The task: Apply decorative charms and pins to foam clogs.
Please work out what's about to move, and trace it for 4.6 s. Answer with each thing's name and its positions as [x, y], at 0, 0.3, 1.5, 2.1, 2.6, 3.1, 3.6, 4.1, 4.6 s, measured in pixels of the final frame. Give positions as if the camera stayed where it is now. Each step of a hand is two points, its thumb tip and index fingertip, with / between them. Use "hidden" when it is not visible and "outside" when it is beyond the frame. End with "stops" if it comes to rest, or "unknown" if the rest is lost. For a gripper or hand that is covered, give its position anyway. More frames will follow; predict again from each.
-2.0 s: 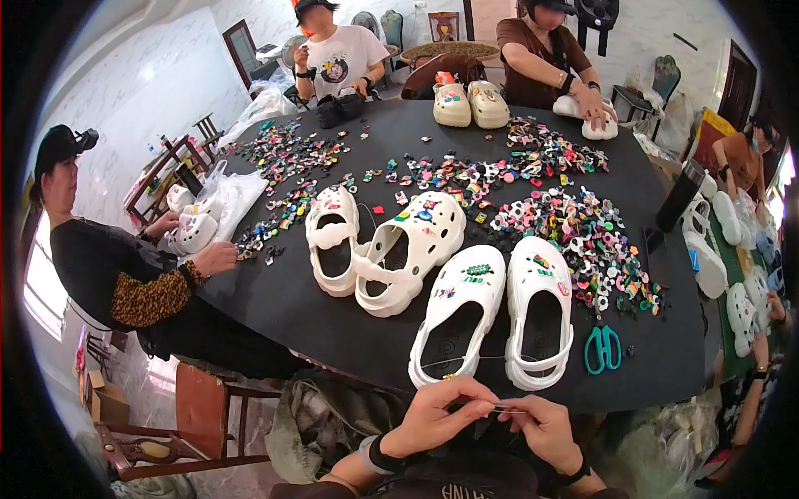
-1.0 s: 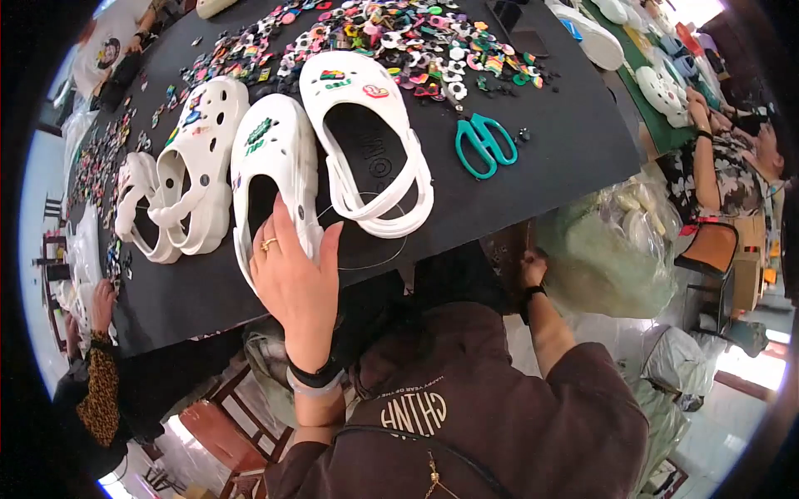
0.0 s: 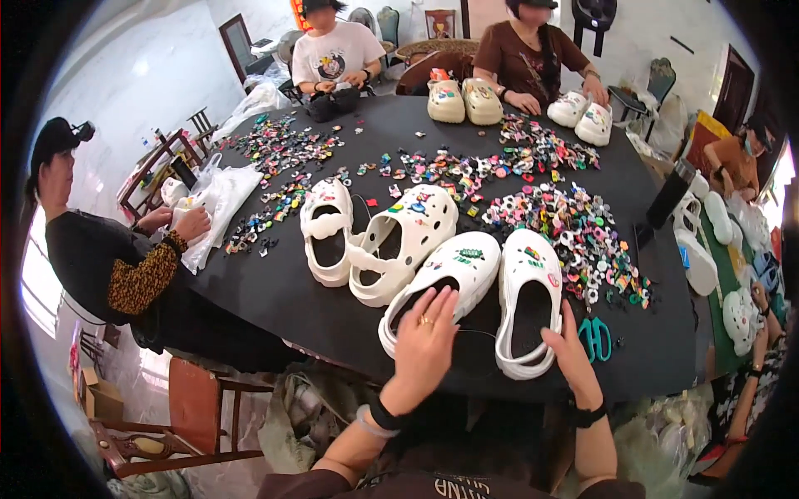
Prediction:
white clog with baseball charm: [529, 302] [521, 320] [508, 361] [504, 367] [504, 364] [507, 363] [503, 354] [505, 365] [505, 363]
left hand: [458, 327]/[460, 299] [524, 379]/[509, 329] [524, 405]/[527, 389] [532, 404]/[533, 387] [529, 394]/[534, 376] [559, 385]/[557, 366] [536, 378]/[532, 364] [528, 399]/[538, 379] [554, 391]/[563, 368]
right hand: [546, 333]/[566, 304] [505, 382]/[555, 348] [531, 386]/[555, 376] [540, 389]/[559, 375] [559, 375]/[564, 369] [558, 380]/[565, 374] [550, 377]/[555, 374] [540, 389]/[551, 386] [542, 386]/[549, 388]

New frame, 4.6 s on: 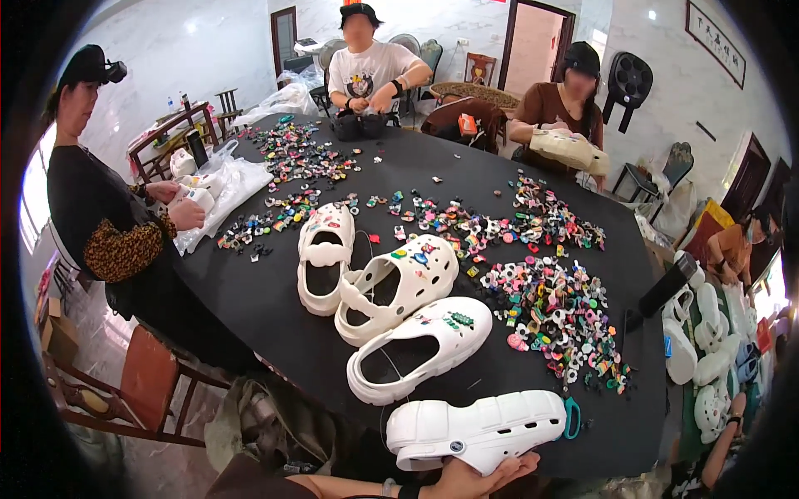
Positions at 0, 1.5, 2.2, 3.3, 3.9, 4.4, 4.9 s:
white clog with green bonus charm: [421, 348] [421, 348] [432, 345] [440, 424] [459, 422] [458, 421] [466, 418]
white clog with baseball charm: [476, 429] [484, 423] [475, 432] [468, 359] stops
left hand: [518, 463]/[531, 442] [507, 476]/[510, 443] [430, 316]/[444, 326] [470, 483]/[474, 463] [492, 470]/[488, 450] [486, 463]/[492, 444] [484, 465]/[492, 444]
right hand: [504, 453]/[511, 456] [548, 456]/[544, 452] [485, 473]/[494, 479] [478, 471]/[504, 453] [502, 449]/[508, 450] [491, 456]/[501, 457] [499, 446]/[501, 446]

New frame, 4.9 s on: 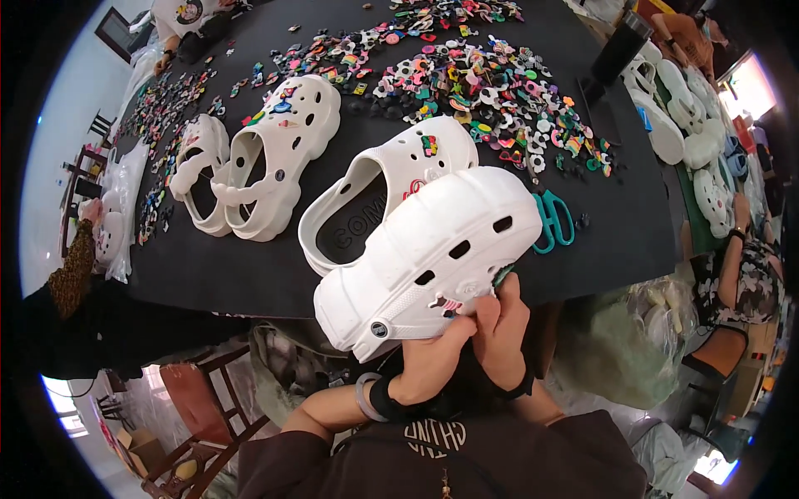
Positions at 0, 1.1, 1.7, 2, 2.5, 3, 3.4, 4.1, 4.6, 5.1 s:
white clog with green bonus charm: [427, 262] [426, 271] [439, 263] [368, 236] [211, 279] [357, 191] [398, 216] [402, 218] [403, 218] [405, 227]
white clog with baseball charm: [387, 185] [387, 185] [387, 185] [387, 196] [388, 216] [434, 300] [399, 348] stops
left hand: [468, 320]/[466, 289] [476, 309]/[472, 286] [487, 320]/[476, 291] [404, 362]/[378, 330] [238, 337]/[208, 314] [388, 262]/[389, 236] [415, 277]/[419, 256] [423, 261]/[428, 247] [429, 255]/[432, 237] [436, 280]/[436, 256]
right hand: [474, 290]/[483, 283] [474, 290]/[488, 280] [514, 279]/[512, 282] [489, 260]/[483, 231] [427, 256]/[426, 244] [456, 352]/[460, 351] [461, 417]/[452, 403] [468, 259]/[472, 211] [446, 272]/[451, 216] [448, 273]/[447, 237]

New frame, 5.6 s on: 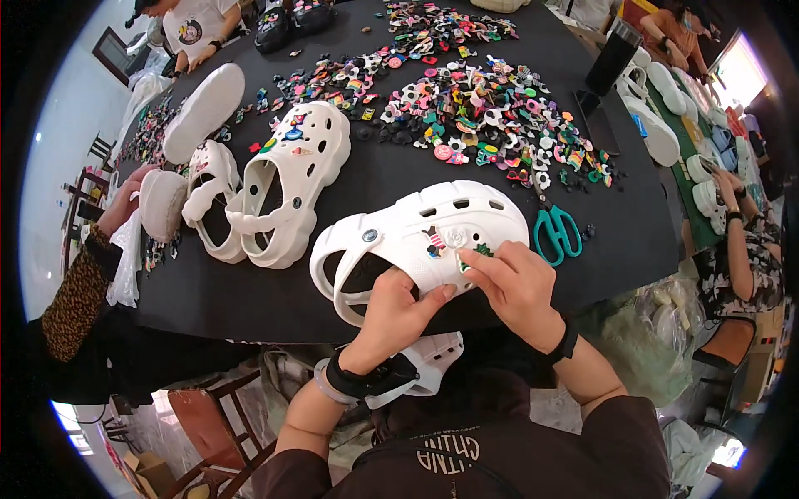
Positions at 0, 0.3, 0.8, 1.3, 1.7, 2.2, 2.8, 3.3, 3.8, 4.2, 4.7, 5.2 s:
white clog with green bonus charm: [421, 247] [419, 244] [418, 231] [419, 218] [422, 218] [415, 220] stops
white clog with baseball charm: [422, 366] [422, 366] [422, 366] [422, 366] [422, 366] [427, 362] [410, 379] [381, 317] [331, 345] [327, 347] [332, 341] [342, 344]
green GOLF charm: hidden hidden hidden hidden hidden hidden [554, 338] [522, 321] [400, 366] [395, 382] [388, 374] [391, 376]
left hand: [454, 291]/[453, 269] [446, 278]/[448, 258] [445, 244]/[446, 232] [439, 217]/[418, 226] [432, 239]/[383, 238] [401, 383]/[391, 371] [383, 424]/[380, 400] [371, 349]/[361, 321] [392, 372]/[386, 346] [408, 399]/[397, 367] [398, 383]/[393, 361] [394, 376]/[385, 355]
right hand: [467, 273]/[466, 251] [468, 254]/[472, 242] [494, 254]/[489, 228] [523, 308]/[508, 304] [500, 347]/[490, 339] [468, 361]/[464, 342] [550, 336]/[528, 316] [526, 324]/[517, 302] [407, 368]/[401, 360] [405, 386]/[398, 381] [413, 385]/[399, 373] [450, 361]/[436, 349]

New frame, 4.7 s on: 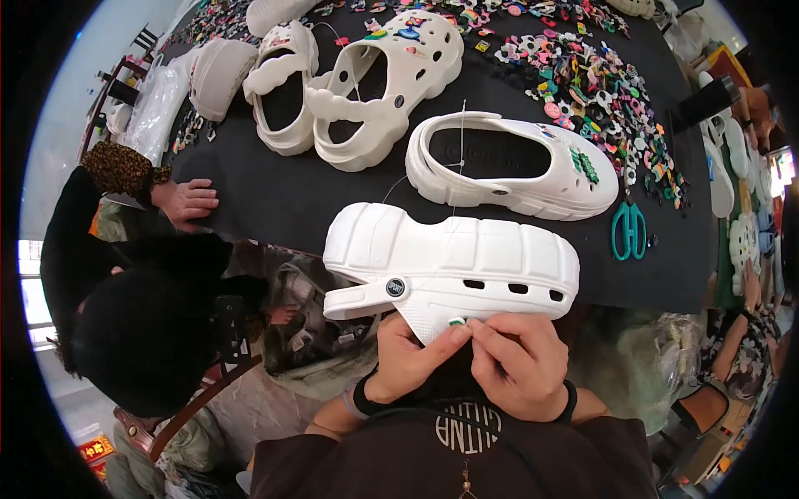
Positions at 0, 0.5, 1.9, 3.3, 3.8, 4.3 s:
white clog with baseball charm: [452, 269] [465, 276] [469, 284] [464, 278] [462, 278] [470, 272]
green GOLF charm: [457, 322] [455, 324] [422, 233] [478, 244] stops
left hand: [463, 334]/[462, 308] [459, 325]/[453, 299] [396, 267]/[432, 249] [495, 313]/[487, 282] [491, 304]/[483, 274] [493, 314]/[484, 279]
right hand: [480, 341]/[479, 325] [529, 323]/[530, 307] [600, 270]/[591, 246] [503, 303]/[496, 291] [493, 314]/[502, 292] [497, 314]/[493, 301]

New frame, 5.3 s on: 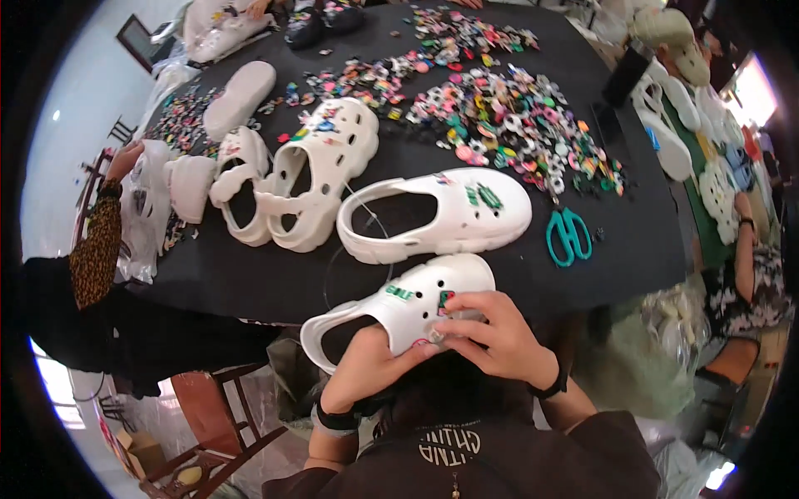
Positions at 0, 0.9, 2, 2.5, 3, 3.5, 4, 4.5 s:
white clog with green bonus charm: [434, 215] [434, 215] [434, 215] [428, 214] [433, 166] [449, 181] [501, 150] [716, 155]
white clog with baseball charm: [402, 312] [384, 334] [375, 325] [322, 360] [416, 317] [452, 271] [475, 226] [764, 162]
green GOLF charm: [399, 293] [335, 329] [310, 317] [254, 331] [459, 307] hidden hidden hidden
left hand: [431, 349]/[427, 320] [384, 390]/[372, 354] [353, 378]/[331, 324] [283, 407]/[271, 332] [424, 375]/[413, 354] [448, 309]/[428, 278] [342, 293]/[337, 285] [347, 262]/[343, 253]
right hand: [455, 338]/[441, 326] [546, 202]/[539, 178] [537, 196]/[534, 164] [436, 252]/[413, 231] [471, 198]/[438, 181] [451, 224]/[463, 198] [532, 193]/[543, 174] [756, 189]/[750, 180]

